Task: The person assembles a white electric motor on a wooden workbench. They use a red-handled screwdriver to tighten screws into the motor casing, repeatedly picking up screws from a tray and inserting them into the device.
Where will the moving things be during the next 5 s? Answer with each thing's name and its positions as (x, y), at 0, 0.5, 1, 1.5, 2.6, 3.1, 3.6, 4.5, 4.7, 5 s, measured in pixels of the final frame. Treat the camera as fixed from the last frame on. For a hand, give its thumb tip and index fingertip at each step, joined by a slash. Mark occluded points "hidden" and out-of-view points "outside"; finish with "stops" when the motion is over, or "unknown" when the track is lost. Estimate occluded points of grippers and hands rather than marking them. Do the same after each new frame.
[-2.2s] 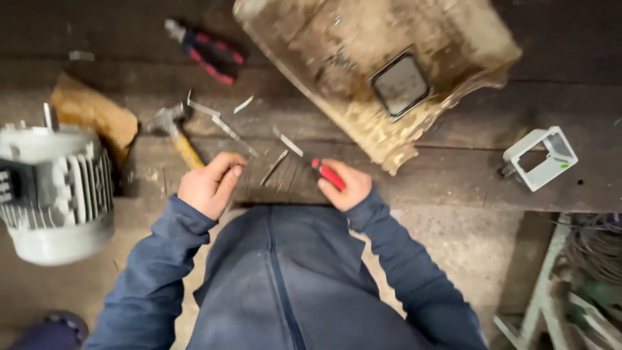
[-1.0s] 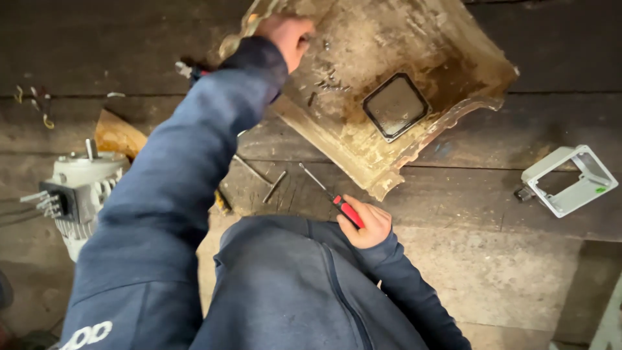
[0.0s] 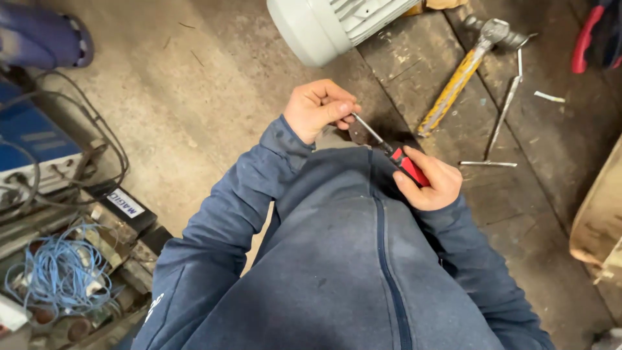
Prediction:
red-handled screwdriver: (394, 154) (387, 142) (387, 145) (378, 146) (381, 140) (373, 159) (367, 137) (374, 159) (364, 165) (345, 147)
small metal screw: (353, 113) (342, 95) (341, 100) (350, 112) (346, 92) (359, 121) (357, 112) (363, 113) (351, 115) (324, 104)
left hand: (347, 105)/(350, 103) (334, 87)/(342, 87) (331, 92)/(336, 90) (344, 102)/(348, 96) (337, 86)/(345, 82) (354, 118)/(362, 114) (354, 118)/(359, 114) (355, 124)/(354, 80) (316, 122)/(318, 84) (274, 94)/(251, 36)
right hand: (398, 173)/(409, 150) (390, 162)/(401, 138) (388, 162)/(400, 138) (391, 160)/(386, 140) (382, 156)/(395, 133) (369, 168)/(383, 124) (366, 140)/(363, 106) (367, 138)/(366, 109) (357, 141)/(354, 114) (334, 128)/(326, 104)

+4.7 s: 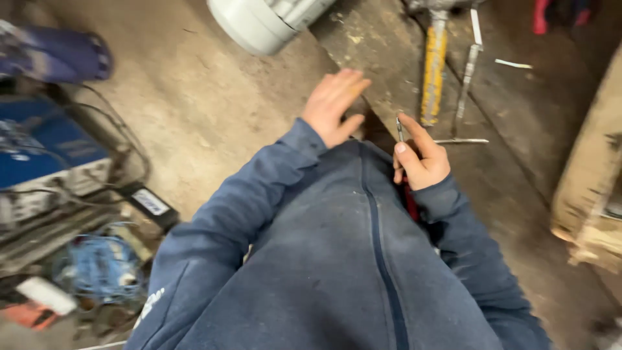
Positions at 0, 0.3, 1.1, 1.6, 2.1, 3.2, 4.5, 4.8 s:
red-handled screwdriver: (405, 173) (387, 151) (376, 138) (368, 129) (361, 116) (369, 130) (373, 123) (369, 122)
white electric motor: (264, 17) (264, 17) (373, 72) (375, 75) (368, 74) (290, 30) stops
small metal screw: (398, 119) (377, 105) (368, 91) (365, 94) (360, 93) (334, 75) (325, 63) (325, 64)
left hand: (359, 121)/(367, 83) (319, 89)/(304, 29) (328, 95)/(331, 30) (331, 99)/(330, 28) (328, 99)/(328, 30) (380, 147)/(386, 159) (365, 109)/(382, 112) (362, 105)/(379, 111)
right hand: (401, 147)/(401, 117) (378, 130)/(372, 103) (371, 115)/(368, 86) (367, 116)/(367, 89) (360, 112)/(361, 88) (345, 90)/(344, 93) (389, 153)/(395, 146) (395, 153)/(387, 144)

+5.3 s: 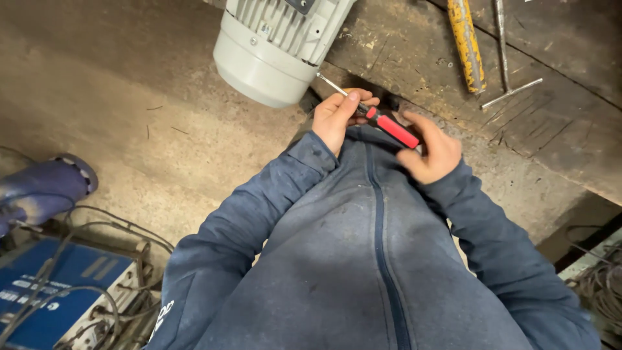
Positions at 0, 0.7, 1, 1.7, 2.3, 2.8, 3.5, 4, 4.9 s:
red-handled screwdriver: (372, 114) (437, 108) (438, 123) (421, 43) outside outside hidden hidden (430, 20)
white electric motor: (280, 39) (280, 39) (297, 6) outside outside outside outside outside outside
left hand: (353, 94)/(368, 94) (259, 120)/(275, 101) (268, 1)/outside (325, 33)/outside (340, 34)/outside (360, 35)/outside (356, 26)/outside (365, 22)/outside (346, 87)/(354, 26)
right hand: (406, 139)/(400, 124) (427, 146)/(409, 143) (401, 152)/(399, 149) (410, 50)/(425, 36) outside outside outside unknown

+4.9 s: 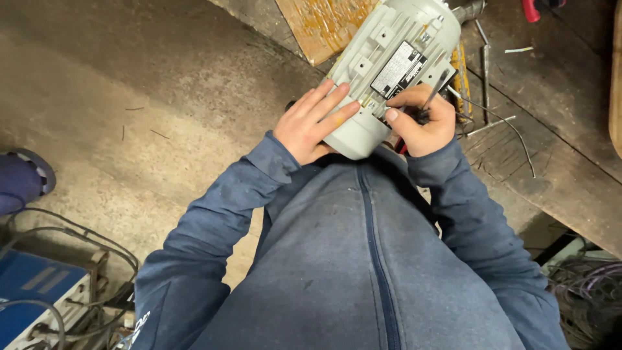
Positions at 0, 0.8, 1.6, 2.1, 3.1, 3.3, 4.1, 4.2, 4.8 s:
red-handled screwdriver: (420, 114) (418, 212) (415, 204) (391, 122) (393, 109) (392, 113) (384, 123) (383, 123) (382, 128)
white electric motor: (391, 76) (393, 78) (387, 80) (383, 78) (381, 72) (380, 73) (373, 74) stops
small metal screw: (386, 107) (391, 231) (386, 220) (361, 117) (364, 112) (363, 112) stops
right hand: (392, 116)/(393, 107) (398, 233)/(397, 224) (392, 216)/(389, 212) (370, 121)/(369, 114) (369, 113)/(370, 105) (369, 113)/(373, 110) (363, 117)/(374, 110) (362, 118)/(373, 110) (366, 117)/(362, 110)

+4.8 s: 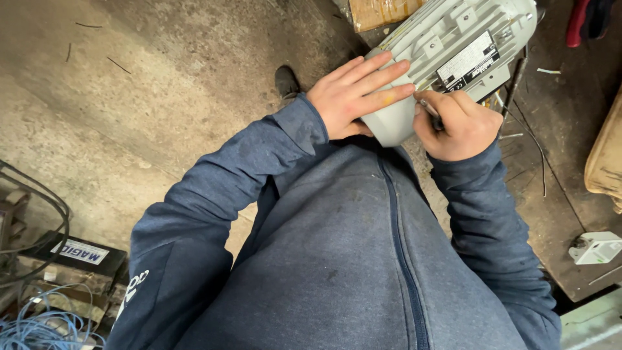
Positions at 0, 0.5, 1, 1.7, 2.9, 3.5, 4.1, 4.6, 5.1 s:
red-handled screwdriver: (435, 120) (440, 115) (442, 117) (441, 112) (440, 111) (442, 118) (441, 115) (438, 119) (489, 162)
white electric motor: (449, 60) (449, 61) (450, 61) (452, 60) (450, 64) (451, 67) (456, 70) (456, 68) (458, 81)
left hand: (365, 137)/(412, 86) (364, 137)/(412, 86) (366, 138)/(412, 87) (369, 137)/(413, 86) (370, 136)/(412, 87) (369, 136)/(412, 87) (372, 145)/(411, 74) (379, 144)/(408, 75) (378, 147)/(410, 77)
right hand: (421, 103)/(423, 94) (414, 103)/(434, 107) (417, 108)/(424, 101) (414, 102)/(432, 105) (417, 101)/(431, 105) (418, 107)/(430, 100) (419, 101)/(431, 106) (419, 103)/(431, 110) (457, 155)/(460, 135)

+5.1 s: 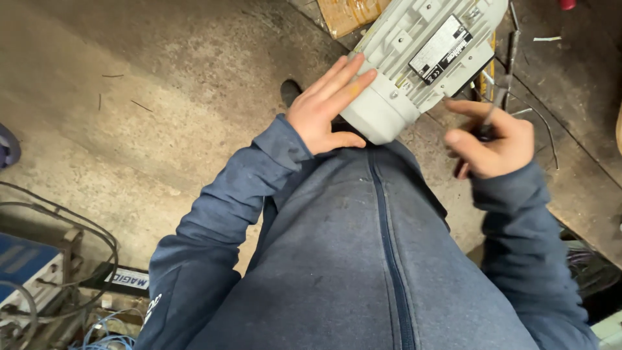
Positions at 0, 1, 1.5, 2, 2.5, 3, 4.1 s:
red-handled screwdriver: (485, 129) (460, 132) (437, 136) (431, 136) (429, 137) (444, 176) (390, 189)
white electric motor: (423, 58) (386, 49) (401, 72) (417, 71) (402, 51) (347, 59) (283, 3)
small metal screw: hidden hidden hidden hidden (392, 123) (305, 99) hidden
left hand: (365, 145)/(372, 70) (415, 19)/outside (403, 16)/outside (394, 80)/outside (371, 48)/outside outside outside
right hand: (448, 131)/(449, 109) (444, 135)/(443, 140) (433, 127)/(431, 95) (416, 121)/(430, 93) (415, 125)/(421, 88) (432, 163)/(422, 136) (382, 190)/(385, 172)

